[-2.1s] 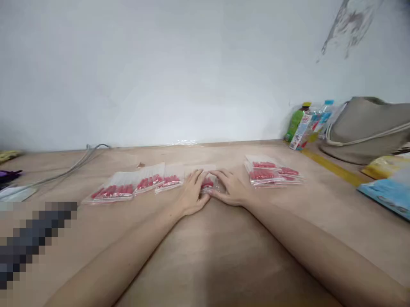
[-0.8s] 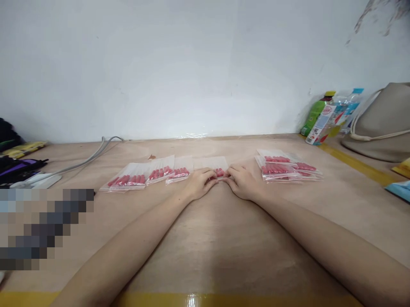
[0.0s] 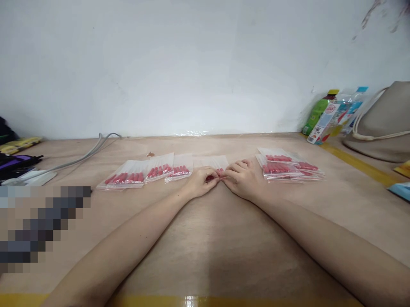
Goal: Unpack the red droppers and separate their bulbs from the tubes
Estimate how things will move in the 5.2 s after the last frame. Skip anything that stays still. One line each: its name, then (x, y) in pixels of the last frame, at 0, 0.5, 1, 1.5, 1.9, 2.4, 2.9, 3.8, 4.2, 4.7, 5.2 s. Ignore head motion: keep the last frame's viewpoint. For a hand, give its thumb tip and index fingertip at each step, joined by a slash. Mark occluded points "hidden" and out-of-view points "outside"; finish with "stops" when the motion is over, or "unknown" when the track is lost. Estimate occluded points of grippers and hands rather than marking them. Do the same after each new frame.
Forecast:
clear zip bag: (211, 167) (212, 167) (212, 167) (210, 167) (214, 170) (223, 175) (221, 176) (219, 174) (216, 176) stops
pair of red-bulb droppers: hidden hidden hidden hidden hidden hidden (227, 171) (231, 167) (251, 160) (242, 171) (235, 167)
left hand: (218, 179)/(220, 182) (219, 177)/(219, 178) (219, 178)/(222, 180) (217, 176)/(218, 181) (207, 164)/(208, 164) (219, 184)/(221, 180) (217, 183)/(219, 178) (214, 181)/(214, 175) (212, 184)/(214, 177) stops
right hand: (224, 175)/(222, 177) (225, 174)/(222, 177) (223, 175)/(224, 178) (222, 177)/(221, 180) (224, 182)/(225, 184) (236, 170)/(232, 169) (231, 174)/(223, 173) (233, 167)/(233, 165) (254, 158)/(254, 156) (246, 175)/(238, 172) (249, 174)/(240, 170)

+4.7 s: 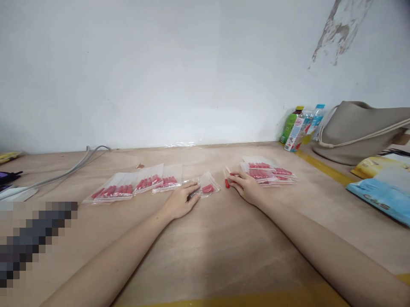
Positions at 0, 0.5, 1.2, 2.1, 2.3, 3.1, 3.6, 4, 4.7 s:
clear zip bag: (204, 186) (204, 185) (202, 183) (201, 183) (202, 182) (188, 181) (187, 182) (200, 186) (199, 191)
small bunch of red-bulb droppers: (205, 189) (205, 189) (205, 187) (218, 170) (236, 159) (230, 173) stops
left hand: (200, 195)/(202, 185) (200, 195)/(202, 186) (198, 192)/(202, 185) (198, 195)/(200, 181) (198, 194)/(201, 183) (217, 189)/(220, 183) (221, 180)/(225, 176) (193, 188)/(198, 182) (195, 192)/(194, 185)
right hand: (232, 182)/(225, 181) (234, 182)/(227, 178) (213, 189)/(213, 190) (223, 173)/(221, 168) (239, 162)/(235, 158) (233, 177)/(231, 170) (239, 181)/(232, 172) (219, 189)/(215, 183) (208, 192)/(206, 183)

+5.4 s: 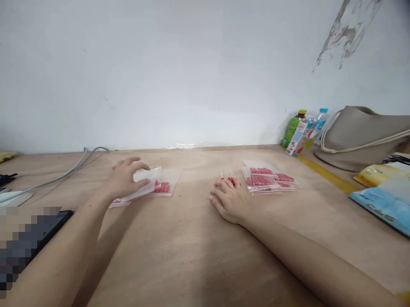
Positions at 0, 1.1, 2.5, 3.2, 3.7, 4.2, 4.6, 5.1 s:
clear zip bag: (165, 183) (192, 183) (196, 182) (194, 182) (196, 188) (195, 203) stops
right hand: (212, 197)/(212, 195) (211, 197)/(207, 193) (208, 194)/(207, 197) (206, 194)/(204, 196) (213, 198)/(213, 199) (212, 200)/(203, 193) (207, 203)/(206, 200) (205, 203)/(205, 201)

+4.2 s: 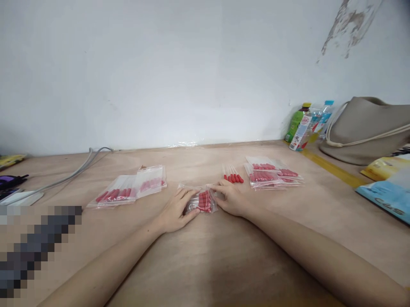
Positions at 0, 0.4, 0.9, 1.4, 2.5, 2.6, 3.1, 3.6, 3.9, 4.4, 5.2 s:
red-bulb dropper: hidden hidden (202, 193) (207, 191) (227, 164) (226, 157) (216, 174) (205, 175) (205, 175) (205, 175) (218, 174)
left hand: (198, 209)/(202, 191) (196, 206)/(197, 188) (197, 207)/(197, 187) (199, 208)/(200, 192) (196, 202)/(194, 191) (196, 201)/(193, 192) (196, 202)/(194, 191) (196, 202)/(194, 191) (195, 202)/(194, 192) (194, 182)/(196, 177) (216, 175)/(213, 173)
right hand: (215, 196)/(206, 190) (210, 200)/(209, 197) (209, 199)/(208, 197) (213, 198)/(211, 197) (239, 161)/(238, 160) (238, 159)/(236, 156) (223, 180)/(218, 180) (223, 183)/(219, 180) (224, 180)/(222, 181) (218, 188)/(218, 190) (217, 192)/(218, 195)

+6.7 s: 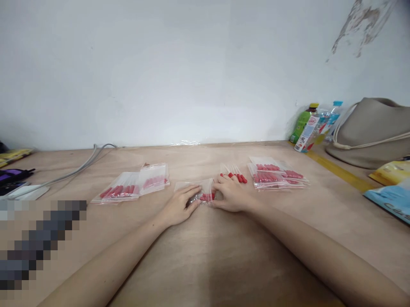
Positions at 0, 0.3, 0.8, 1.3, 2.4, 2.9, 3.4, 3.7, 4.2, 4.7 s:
clear zip bag: (197, 192) (198, 192) (199, 191) (197, 189) (192, 192) (190, 205) (139, 182) (135, 184) stops
clear zip bag of red droppers: (156, 177) (156, 177) (156, 177) (156, 177) (156, 177) (156, 177) (156, 177) (159, 176) (162, 175) (194, 182)
small bunch of red-bulb droppers: (204, 197) (205, 195) (213, 187) (232, 164) (230, 174) stops
left hand: (201, 201)/(204, 188) (200, 202)/(204, 188) (200, 201)/(202, 186) (197, 200)/(200, 187) (200, 203)/(200, 192) (186, 194)/(186, 194) (146, 175)/(140, 173) (167, 187)/(171, 182) (165, 179)/(172, 179) (201, 197)/(201, 192)
right hand: (210, 203)/(215, 196) (211, 196)/(214, 192) (217, 189)/(216, 187) (236, 164)/(233, 161) (209, 204)/(203, 196) (211, 202)/(206, 196) (211, 202)/(209, 199) (212, 202)/(210, 199) (212, 201)/(210, 199) (213, 200)/(208, 189)

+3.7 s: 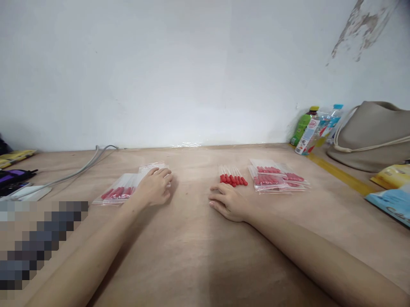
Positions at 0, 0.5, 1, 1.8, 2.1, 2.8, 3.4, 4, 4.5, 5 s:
clear zip bag of red droppers: (160, 177) (163, 176) (195, 184) (196, 185) (194, 183) (194, 184) (200, 195) (202, 200) stops
left hand: (168, 189)/(172, 184) (166, 181)/(174, 181) (202, 199)/(202, 194) (203, 196)/(204, 199) (203, 195)/(204, 195) (200, 191)/(201, 196) (198, 203)/(205, 194) (198, 206)/(199, 197) stops
right hand: (213, 204)/(210, 202) (213, 204)/(210, 201) (214, 202)/(209, 191) (210, 197)/(210, 197) (208, 197)/(208, 198) (206, 197)/(205, 200) (217, 199)/(216, 202) (213, 212)/(210, 195) (211, 206)/(206, 193) (210, 204)/(207, 198)

